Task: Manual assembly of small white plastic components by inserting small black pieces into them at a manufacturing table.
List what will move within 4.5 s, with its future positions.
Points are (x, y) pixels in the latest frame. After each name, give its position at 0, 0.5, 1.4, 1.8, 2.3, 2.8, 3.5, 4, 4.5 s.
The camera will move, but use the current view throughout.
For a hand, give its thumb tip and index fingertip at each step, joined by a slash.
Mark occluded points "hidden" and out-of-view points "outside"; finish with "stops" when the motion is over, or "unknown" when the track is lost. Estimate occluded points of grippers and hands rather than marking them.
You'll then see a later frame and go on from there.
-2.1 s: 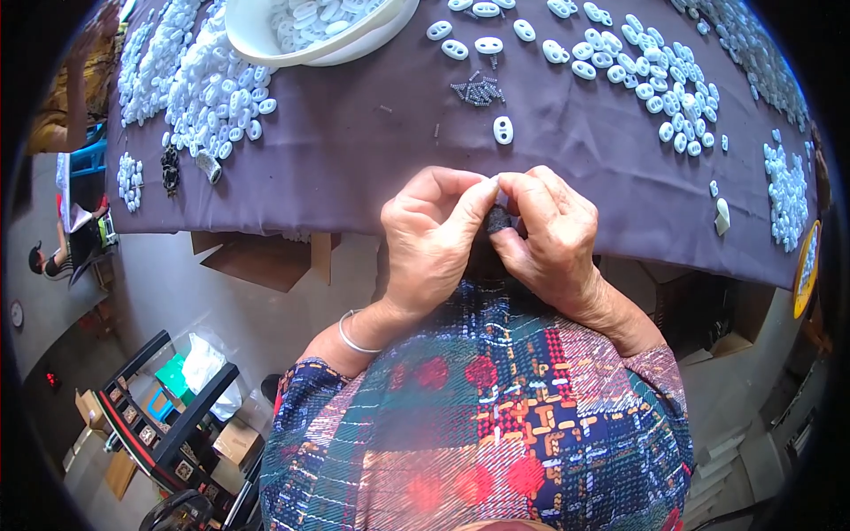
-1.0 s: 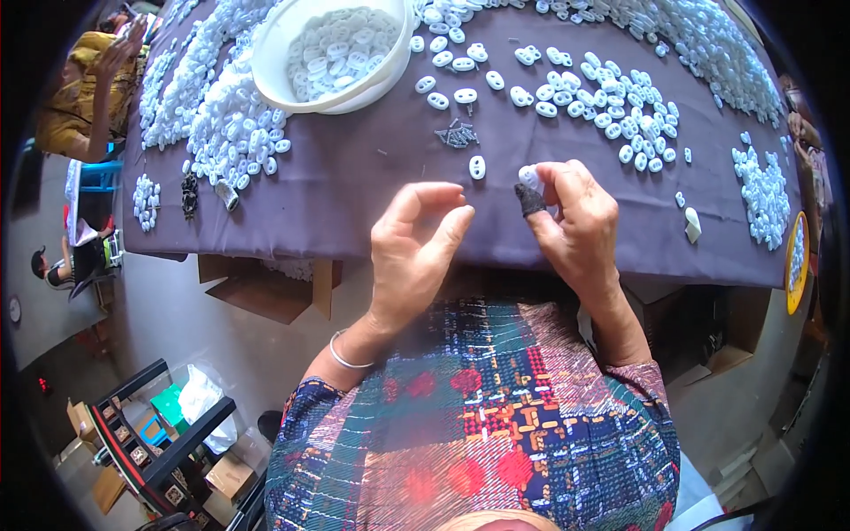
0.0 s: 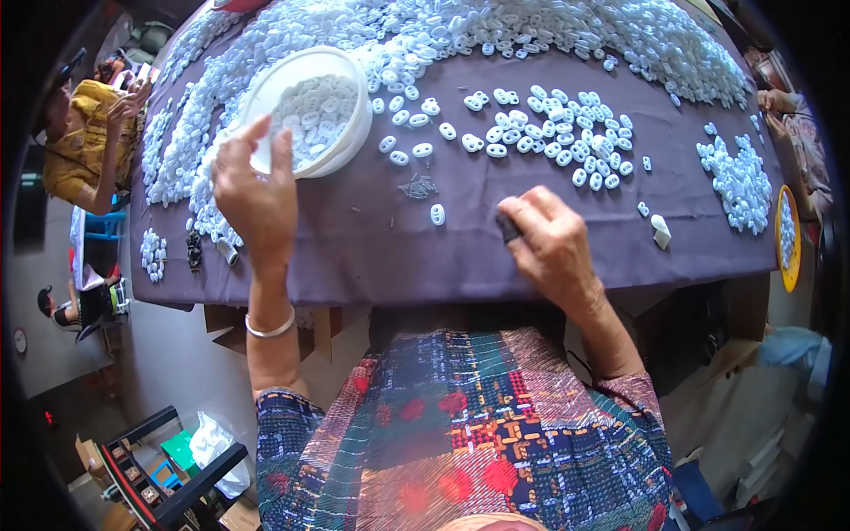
white oval two-hole housing: (437, 214) (440, 221) (446, 235) stops
small white plastic plunger: (479, 145) hidden hidden (480, 207) (444, 251) (456, 271) (489, 225) (475, 237) (441, 254)
small dark metal spring: hidden hidden hidden hidden hidden hidden hidden (425, 239) (437, 258)
left hand: (291, 140)/(277, 128) (453, 227)/(451, 206) (448, 247)/(444, 224) (439, 241)/(433, 226) (452, 258)/(455, 250) (457, 279)/(455, 280) (391, 227)/(381, 222) (420, 246)/(409, 230) (431, 264)/(420, 245)
right hand: (518, 229)/(508, 202) (504, 145)/(489, 125) (522, 211)/(507, 183) (511, 218)/(491, 196) (463, 251)/(458, 243) (476, 280)/(473, 273) (517, 239)/(510, 219) (508, 250)/(497, 232) (473, 267)/(460, 249)

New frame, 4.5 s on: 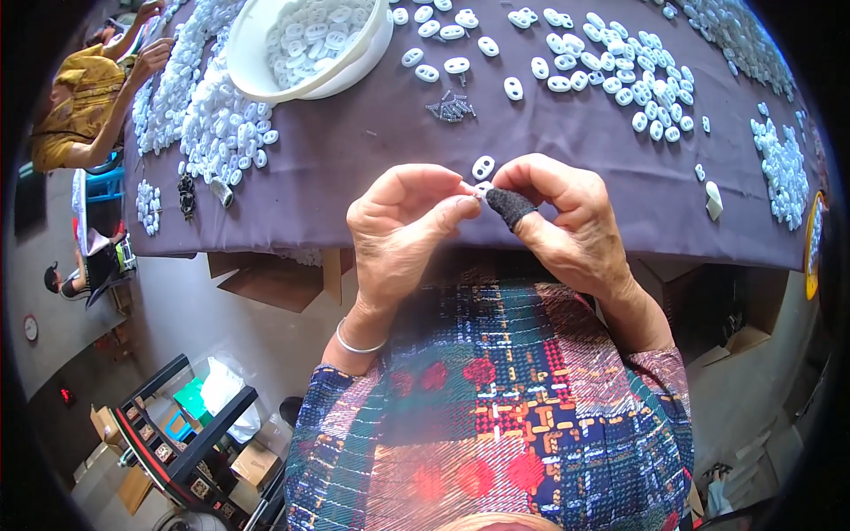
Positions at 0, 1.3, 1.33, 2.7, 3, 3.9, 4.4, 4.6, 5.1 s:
white oval two-hole housing: (482, 167) (482, 167) (482, 167) (487, 167) (475, 174) (473, 196) stops
small white plastic plunger: (483, 190) (486, 184) (486, 184) (525, 165) (519, 172) (497, 185) stops
small dark metal spring: (473, 194) (477, 187) (479, 188) (511, 169) (504, 178) (486, 192) stops
left hand: (466, 201)/(452, 177) (467, 198)/(466, 181) (469, 199)/(469, 186) (483, 175)/(475, 157) (474, 175)/(470, 162) (461, 191)/(465, 179) (465, 194)/(467, 187) (460, 189)/(464, 185) (458, 192)/(464, 186)
right hand: (516, 208)/(502, 186) (505, 196)/(496, 186) (505, 196)/(496, 185) (531, 174)/(528, 167) (527, 182)/(523, 173) (519, 201)/(508, 186) stops

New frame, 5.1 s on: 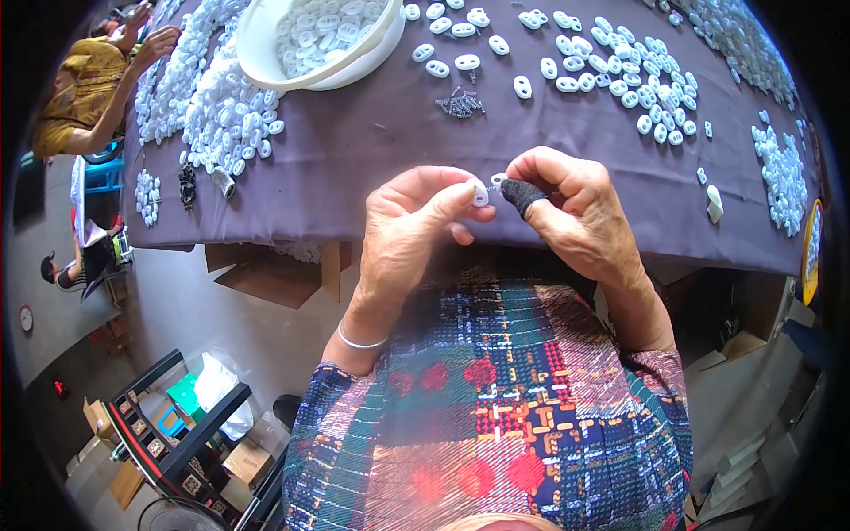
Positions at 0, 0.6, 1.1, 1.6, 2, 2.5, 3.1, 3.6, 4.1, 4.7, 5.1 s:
small white plastic plunger: (499, 182) (493, 182) (490, 180) (490, 182) (489, 183) (481, 169) (485, 167) hidden hidden hidden hidden
right hand: (527, 199)/(513, 186) (525, 201)/(505, 185) (517, 189)/(501, 181) (523, 194)/(501, 186) (515, 192)/(496, 191) (503, 187)/(492, 174) (500, 209)/(501, 172) (499, 210)/(501, 175) (493, 213)/(500, 187) (494, 219)/(497, 191) (496, 220)/(495, 192)

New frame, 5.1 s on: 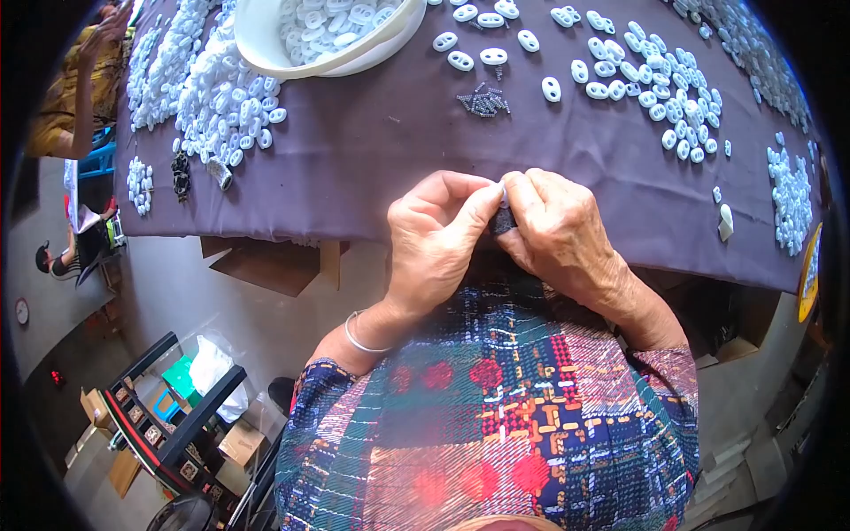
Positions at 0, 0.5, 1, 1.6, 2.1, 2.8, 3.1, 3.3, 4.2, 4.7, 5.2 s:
white oval two-hole housing: (503, 192) (501, 189) (503, 182) (504, 184) (502, 184) (500, 176) (500, 178) (498, 179) (494, 178) (500, 190) (489, 154)
small white plastic plunger: hidden hidden hidden hidden hidden hidden hidden hidden hidden (511, 178) (546, 164)
left hand: (495, 194)/(493, 188) (493, 191)/(492, 186) (493, 187)/(491, 181) (494, 186)/(492, 183) (493, 184)/(491, 182) (490, 180)/(489, 175) (489, 182)/(488, 177) (489, 183)/(488, 178) (480, 176)/(482, 174) (483, 177)/(490, 177) (489, 161)/(482, 153)
right hand: (510, 224)/(512, 197) (506, 219)/(515, 198) (518, 206)/(516, 168) (513, 203)/(513, 178) (510, 201)/(511, 180) (507, 204)/(506, 153) (516, 209)/(509, 155) (517, 208)/(511, 162) (509, 205)/(503, 165) (521, 186)/(515, 181) (555, 167)/(549, 170)

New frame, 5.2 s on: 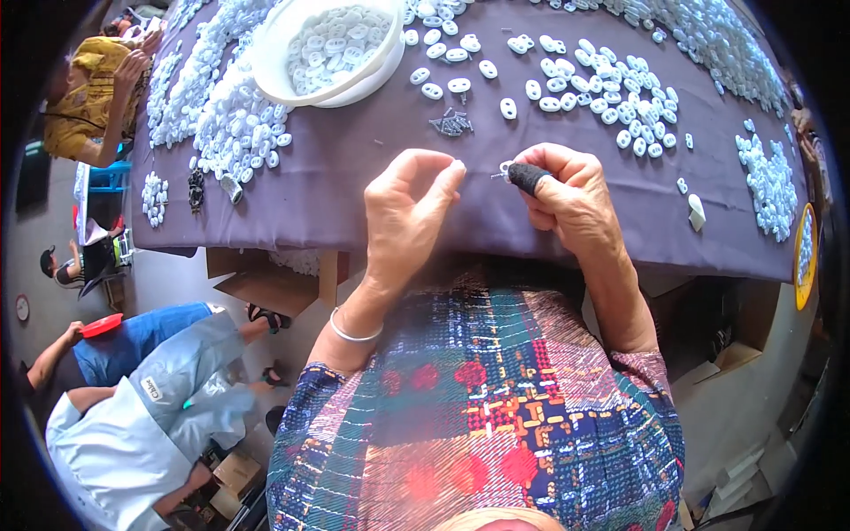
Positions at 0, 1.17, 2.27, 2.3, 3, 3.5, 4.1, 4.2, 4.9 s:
white oval two-hole housing: (458, 165) (440, 179) (440, 179) (440, 179) (440, 179) (440, 179) (440, 179) (456, 192) (480, 186)
small white plastic plunger: (507, 169) (509, 177) (540, 154) (541, 153) hidden hidden (553, 178) (547, 179) (521, 176)
small dark metal spring: (495, 175) hidden hidden hidden hidden hidden (541, 185) (535, 185) (509, 183)
left hand: (459, 171)/(454, 165) (492, 188)/(491, 189) (453, 96)/(442, 90) (460, 93)/(448, 88) (510, 134)/(502, 129) (493, 178)/(494, 174) (448, 200)/(432, 188) (458, 200)/(438, 187) (471, 186)/(481, 189)
right hand: (516, 170)/(511, 174) (512, 184)/(506, 182) (549, 164)/(542, 165) (550, 161)/(542, 163) (554, 152)/(545, 151) (553, 170)/(542, 169) (564, 185)/(550, 178) (558, 185)/(545, 178) (528, 181)/(521, 175)

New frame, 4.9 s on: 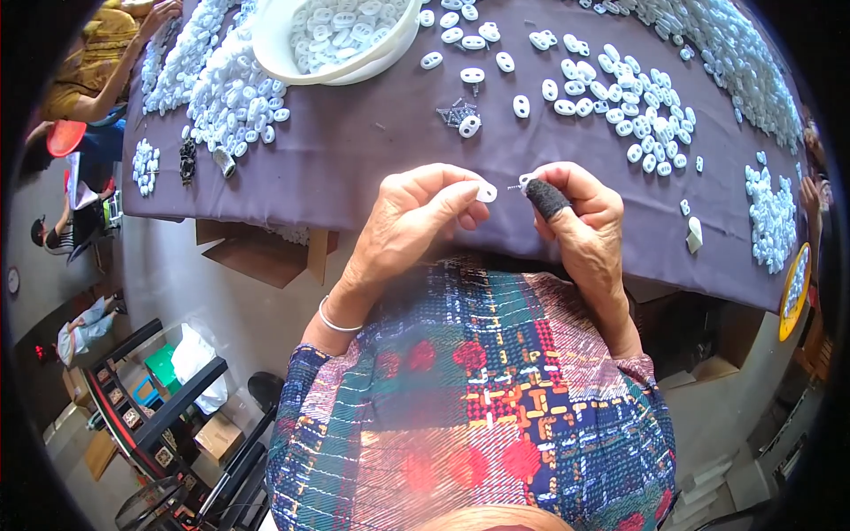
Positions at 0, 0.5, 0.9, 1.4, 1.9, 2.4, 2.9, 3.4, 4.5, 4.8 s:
small white plastic plunger: (526, 182) (528, 182) (538, 186) (535, 186) (533, 186) (508, 190) (502, 194) stops
small dark metal spring: (513, 187) (515, 187) (525, 191) (522, 191) (521, 193) (496, 197) hidden hidden hidden hidden
left hand: (474, 187)/(484, 189) (468, 183)/(473, 184) (454, 205)/(452, 180) (476, 194)/(475, 173) (477, 188)/(478, 175) (476, 199)/(475, 184) (478, 205)/(477, 189) (478, 204)/(478, 192) stops
right hand: (533, 188)/(526, 180) (532, 188)/(527, 182) (541, 191)/(537, 187) (539, 192)/(534, 186) (539, 193)/(535, 187) (516, 201)/(512, 193) (512, 205)/(506, 198) (514, 209)/(508, 203) (504, 207)/(499, 202) (514, 207)/(507, 200)

